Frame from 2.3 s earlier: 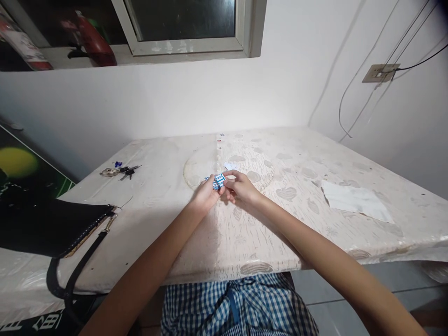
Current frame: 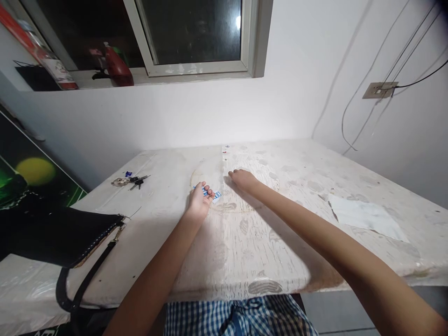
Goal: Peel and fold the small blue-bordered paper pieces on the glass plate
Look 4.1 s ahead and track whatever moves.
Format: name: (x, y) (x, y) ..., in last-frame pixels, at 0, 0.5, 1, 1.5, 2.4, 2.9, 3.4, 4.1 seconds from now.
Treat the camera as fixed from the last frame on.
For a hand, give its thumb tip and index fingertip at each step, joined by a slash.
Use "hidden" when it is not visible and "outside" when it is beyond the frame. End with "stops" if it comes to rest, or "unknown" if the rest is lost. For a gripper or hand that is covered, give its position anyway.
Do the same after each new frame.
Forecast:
stack of blue-bordered paper labels: (206, 192) (204, 192) (195, 188) (196, 189) (196, 188) (198, 188) (194, 188) (211, 191)
small blue-bordered paper label: (216, 196) (216, 196) (211, 197) (227, 191) (255, 181) (257, 184) (263, 186) (263, 186)
small blue-bordered paper label: hidden hidden hidden hidden (213, 197) (213, 197) (222, 191) (235, 183)
left hand: (206, 184)/(204, 184) (205, 183)/(202, 183) (196, 181)/(193, 181) (197, 181)/(194, 181) (197, 181)/(195, 181) (199, 182)/(197, 181) (195, 181)/(193, 181) (215, 183)/(213, 183)
right hand: (240, 182)/(233, 179) (241, 190)/(236, 185) (210, 204)/(209, 197) (211, 200)/(210, 200) (256, 180)/(250, 176) (260, 180)/(254, 178) (213, 206)/(211, 203) (233, 178)/(231, 177)

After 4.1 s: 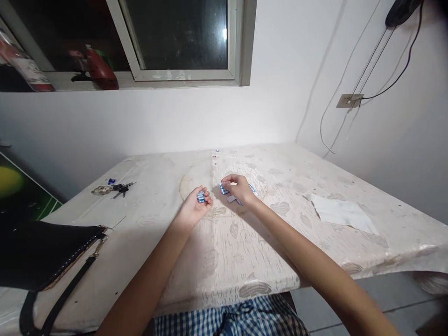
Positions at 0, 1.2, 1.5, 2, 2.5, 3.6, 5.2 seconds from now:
stack of blue-bordered paper labels: (201, 197) (214, 202) (215, 203) (215, 203) (218, 208) (213, 204) (217, 206)
small blue-bordered paper label: (224, 188) (244, 185) (248, 185) (240, 184) (219, 202) hidden hidden
left hand: (205, 188)/(203, 189) (214, 189)/(221, 195) (216, 192)/(221, 196) (216, 193)/(221, 196) (222, 199)/(225, 198) (216, 195)/(218, 197) (222, 199)/(219, 197)
right hand: (223, 183)/(221, 182) (246, 183)/(245, 181) (248, 189)/(247, 181) (241, 181)/(240, 182) (221, 199)/(222, 201) (255, 193)/(252, 184) (215, 214)/(216, 205)

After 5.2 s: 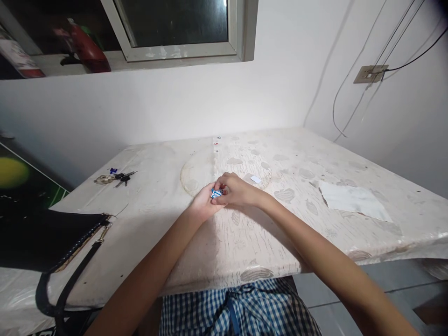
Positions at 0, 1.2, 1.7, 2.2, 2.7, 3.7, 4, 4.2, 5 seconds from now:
stack of blue-bordered paper labels: (216, 194) (212, 196) (210, 189) (209, 189) (215, 192) (207, 188) (207, 188) (207, 189) (212, 191)
small blue-bordered paper label: (256, 179) (256, 179) (244, 178) (231, 177) (216, 176) hidden hidden hidden hidden
left hand: (222, 187)/(219, 185) (210, 176)/(213, 186) (212, 175)/(213, 182) (212, 175)/(212, 181) (217, 182)/(219, 182) (207, 178)/(209, 180) (210, 178)/(209, 179) (211, 179)/(208, 179) (215, 179)/(214, 180)
right hand: (215, 202)/(215, 193) (220, 200)/(208, 196) (254, 178)/(250, 172) (249, 178)/(245, 178) (225, 174)/(216, 169) (232, 171)/(222, 164) (236, 188)/(233, 185) (237, 189)/(234, 187) (220, 193)/(208, 185)

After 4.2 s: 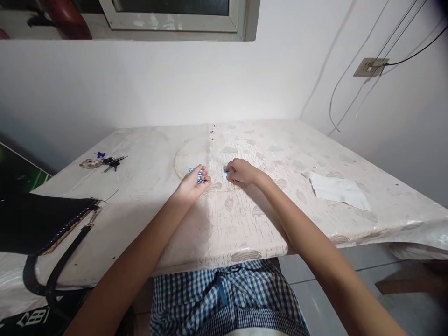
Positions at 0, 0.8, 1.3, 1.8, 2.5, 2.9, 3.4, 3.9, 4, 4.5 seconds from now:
stack of blue-bordered paper labels: (199, 176) (205, 178) (205, 179) (202, 177) (198, 167) (195, 164) (203, 179) stops
small blue-bordered paper label: hidden hidden hidden hidden (225, 170) (220, 160) (206, 165) hidden hidden hidden
left hand: (204, 167)/(201, 166) (208, 167)/(207, 167) (210, 171)/(207, 169) (205, 167)/(203, 166) (201, 157)/(205, 161) (211, 163)/(206, 161) (207, 167)/(209, 168) (207, 167)/(212, 171) stops
right hand: (230, 177)/(227, 175) (213, 181)/(202, 173) (213, 182)/(201, 174) (215, 166)/(206, 159) (230, 170)/(221, 163) (222, 160)/(220, 154) (212, 164)/(208, 161) (223, 160)/(216, 159) (230, 165)/(225, 162) (235, 180)/(231, 175)

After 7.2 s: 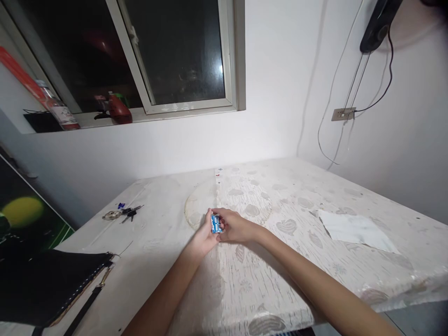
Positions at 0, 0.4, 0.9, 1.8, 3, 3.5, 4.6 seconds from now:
stack of blue-bordered paper labels: (216, 224) (217, 227) (218, 221) (218, 221) (223, 209) stops
right hand: (219, 240)/(211, 215) (222, 234)/(215, 228) (220, 231)/(216, 220) (220, 229)/(216, 221) (229, 210)/(220, 205) (222, 212)/(219, 214) (225, 216)/(223, 206)

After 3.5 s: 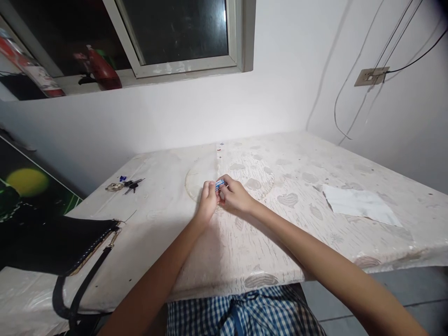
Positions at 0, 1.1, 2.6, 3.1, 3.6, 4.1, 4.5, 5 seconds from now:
stack of blue-bordered paper labels: (220, 185) (220, 184) (220, 188) (219, 191) (229, 191) (229, 192) (221, 183) (224, 188)
left hand: (216, 180)/(217, 187) (225, 185)/(218, 178) (223, 189)/(224, 180) (227, 192)/(225, 187) (232, 197)/(232, 193) (231, 198)/(232, 193) (227, 185)/(225, 181) (222, 189)/(225, 188)
right hand: (220, 185)/(217, 187) (223, 188)/(221, 179) (216, 184)/(216, 188) (216, 187)/(220, 192) (224, 179)/(226, 186) (224, 177)/(225, 185) (224, 188)/(219, 180) (230, 191)/(225, 187)

